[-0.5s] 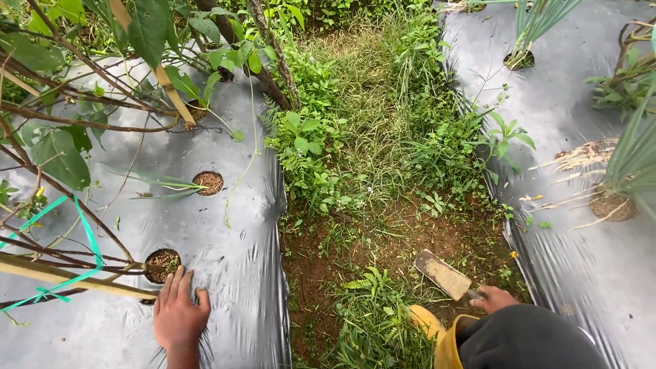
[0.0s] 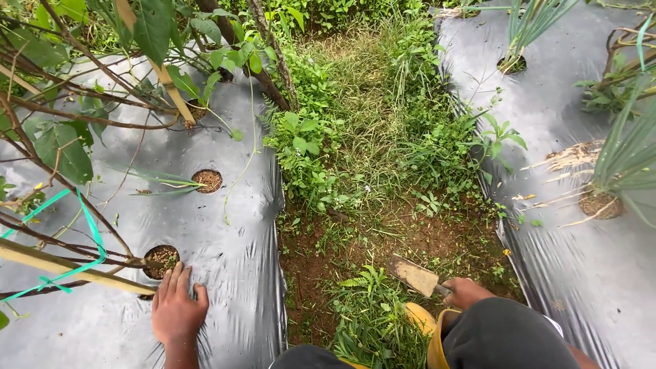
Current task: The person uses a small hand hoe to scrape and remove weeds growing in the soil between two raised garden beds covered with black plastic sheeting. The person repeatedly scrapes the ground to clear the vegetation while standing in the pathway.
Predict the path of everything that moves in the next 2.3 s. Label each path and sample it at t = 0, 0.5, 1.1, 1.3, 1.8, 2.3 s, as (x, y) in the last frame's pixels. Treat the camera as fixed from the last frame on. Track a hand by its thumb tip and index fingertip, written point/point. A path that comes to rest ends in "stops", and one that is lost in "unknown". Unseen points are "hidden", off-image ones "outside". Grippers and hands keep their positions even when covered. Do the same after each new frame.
small hand hoe with rusty blade: (419, 278) (431, 283) (452, 250) (449, 232) (415, 261) (402, 231)
right hand: (444, 301)/(445, 286) (460, 306)/(459, 293) (492, 278)/(488, 263) (494, 246)/(483, 242) (427, 261)/(432, 255) (426, 239)/(419, 232)

